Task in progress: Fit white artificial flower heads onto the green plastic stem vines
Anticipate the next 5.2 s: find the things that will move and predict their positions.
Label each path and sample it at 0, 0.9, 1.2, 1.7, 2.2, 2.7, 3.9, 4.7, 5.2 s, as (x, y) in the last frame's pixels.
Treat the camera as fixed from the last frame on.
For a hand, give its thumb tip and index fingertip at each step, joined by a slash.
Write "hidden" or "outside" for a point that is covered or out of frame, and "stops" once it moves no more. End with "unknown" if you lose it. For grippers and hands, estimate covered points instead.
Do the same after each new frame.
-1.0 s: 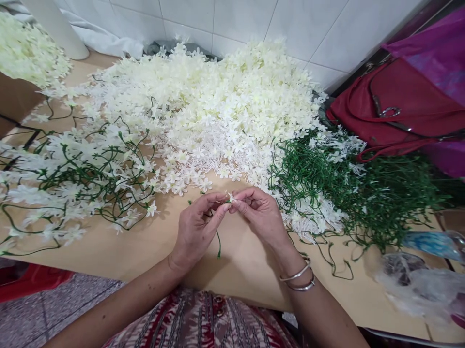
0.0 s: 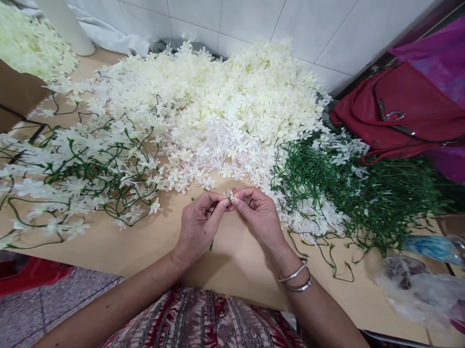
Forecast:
green forked plastic stem: (211, 242) (205, 234) stops
white artificial flower head: (230, 196) (231, 229) stops
white artificial flower head: hidden hidden hidden (230, 192) (237, 193) (238, 196) (239, 189) (243, 186) (248, 183)
left hand: (227, 201)/(227, 202) (220, 199)/(220, 198) (215, 192)/(214, 196) (226, 190)/(224, 192) (230, 196)/(232, 197) (233, 196)/(232, 197) (243, 188)/(239, 181) (245, 183)/(243, 183) (251, 190)/(247, 183)
right hand: (231, 199)/(235, 198) (235, 194)/(231, 191) (240, 191)/(237, 196) (234, 198)/(237, 196) (237, 196)/(240, 187) (238, 196)/(247, 191) (238, 194)/(236, 192) (246, 189)/(244, 188) (251, 188)/(249, 190)

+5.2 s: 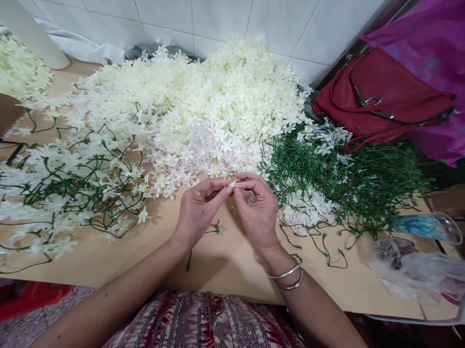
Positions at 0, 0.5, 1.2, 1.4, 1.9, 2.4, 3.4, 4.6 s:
green forked plastic stem: (196, 240) (196, 240) (196, 240) (196, 240) (201, 256) (215, 224) (213, 208) (205, 224)
white artificial flower head: (221, 230) (221, 230) (221, 230) (221, 230) (224, 241) (218, 238) (206, 233) (211, 236)
white artificial flower head: (233, 183) (231, 184) (230, 190) (237, 187) (237, 186) (241, 187) (226, 202) (218, 206)
left hand: (235, 189)/(232, 183) (231, 188)/(229, 183) (225, 200)/(229, 189) (202, 215)/(218, 217) (198, 265)/(202, 265) (213, 223)/(217, 219) (215, 207)/(218, 211) (213, 207)/(214, 211)
right hand: (237, 187)/(235, 189) (232, 189)/(233, 192) (231, 190)/(230, 188) (239, 185)/(241, 186) (237, 186)/(241, 187) (238, 186)/(241, 186) (223, 203)/(224, 202) (213, 207)/(217, 207)

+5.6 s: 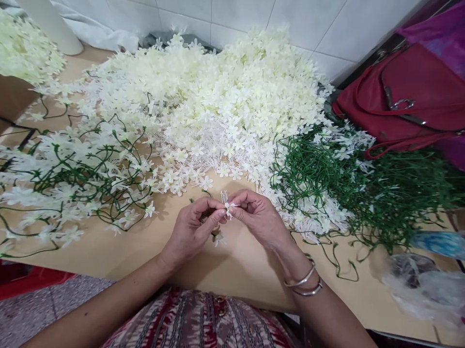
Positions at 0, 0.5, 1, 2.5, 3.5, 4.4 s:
left hand: (224, 210)/(225, 213) (227, 208)/(225, 210) (143, 180)/(112, 147) (228, 198)/(225, 197) (232, 198)/(233, 185) (228, 207)/(229, 190)
right hand: (227, 208)/(231, 209) (233, 203)/(233, 194) (234, 199)/(233, 196) (237, 201)/(237, 201) (235, 197)/(233, 199) (238, 199)/(237, 202)

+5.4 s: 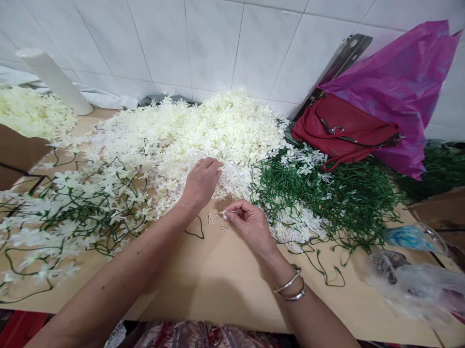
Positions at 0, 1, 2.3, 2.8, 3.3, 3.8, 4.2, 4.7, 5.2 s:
white artificial flower head: (224, 214) (214, 230) (224, 220) (230, 218) (223, 238) (216, 258) (228, 223) (220, 228) (217, 233)
green forked plastic stem: hidden hidden (195, 194) (204, 212) (214, 234) (195, 264) (202, 246) (198, 255) (202, 257)
left hand: (219, 169)/(223, 168) (251, 207)/(260, 197) (203, 198)/(192, 178) (206, 214)/(210, 208) (207, 221)/(218, 228) (210, 218)/(212, 227) (214, 227)/(212, 226) (213, 229)/(216, 227) (212, 232)/(214, 234)
right hand: (225, 212)/(226, 212) (219, 228)/(218, 233) (223, 221)/(229, 219) (231, 219)/(235, 216) (224, 241)/(230, 237) (215, 259)/(223, 256) (225, 224)/(230, 221) (217, 228)/(223, 225) (212, 232)/(218, 232)

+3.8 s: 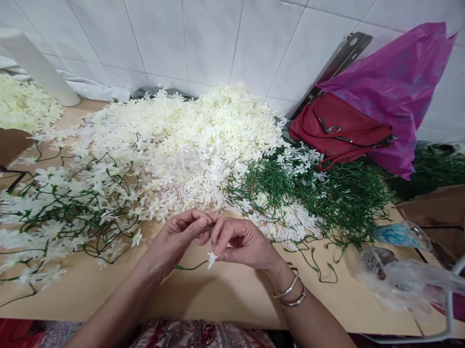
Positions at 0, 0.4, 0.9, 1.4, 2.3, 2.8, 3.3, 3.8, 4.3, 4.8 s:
white artificial flower head: (212, 259) (224, 222) (215, 227) (211, 232) (213, 229) (216, 226) (214, 228) (213, 227) (217, 245) (214, 272)
green forked plastic stem: (190, 266) (198, 246) (196, 256) (199, 258) (203, 256) (200, 249) (198, 247) (199, 248) (194, 269) (185, 264)
left hand: (206, 218)/(208, 227) (210, 226)/(208, 225) (209, 229)/(212, 227) (208, 232)/(210, 234) (207, 231)/(210, 230) (208, 228)/(210, 226) (207, 228)/(209, 229) (208, 228)/(210, 229) (206, 246)/(209, 247) (184, 237)/(187, 236)
right hand: (211, 260)/(220, 257) (222, 223)/(226, 220) (213, 227)/(219, 224) (208, 231)/(214, 231) (209, 227)/(215, 227) (213, 225)/(219, 222) (210, 225)/(216, 225) (208, 226)/(214, 226) (221, 228)/(223, 228) (227, 229)/(225, 234)

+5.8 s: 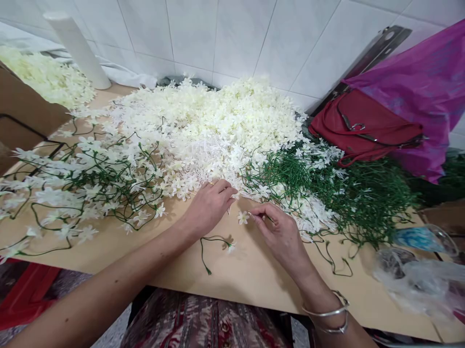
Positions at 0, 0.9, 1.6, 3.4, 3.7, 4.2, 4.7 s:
white artificial flower head: (231, 248) (231, 248) (231, 248) (240, 247) (237, 228) hidden hidden
green forked plastic stem: (203, 240) (203, 240) (203, 240) (219, 253) (221, 232) (218, 220) (216, 225)
white artificial flower head: (235, 195) (205, 169) (210, 172) (245, 196) (242, 202) (231, 217) (230, 223)
left hand: (233, 196)/(235, 194) (207, 166)/(201, 171) (211, 171)/(209, 174) (223, 259)/(222, 263) (225, 221)/(228, 214) (224, 221)/(222, 218) (226, 226)/(225, 227)
right hand: (254, 212)/(250, 216) (230, 162)/(222, 164) (216, 173)/(216, 171) (249, 196)/(250, 198) (245, 200)/(247, 201) (233, 214)/(234, 212) (228, 220)/(233, 220)

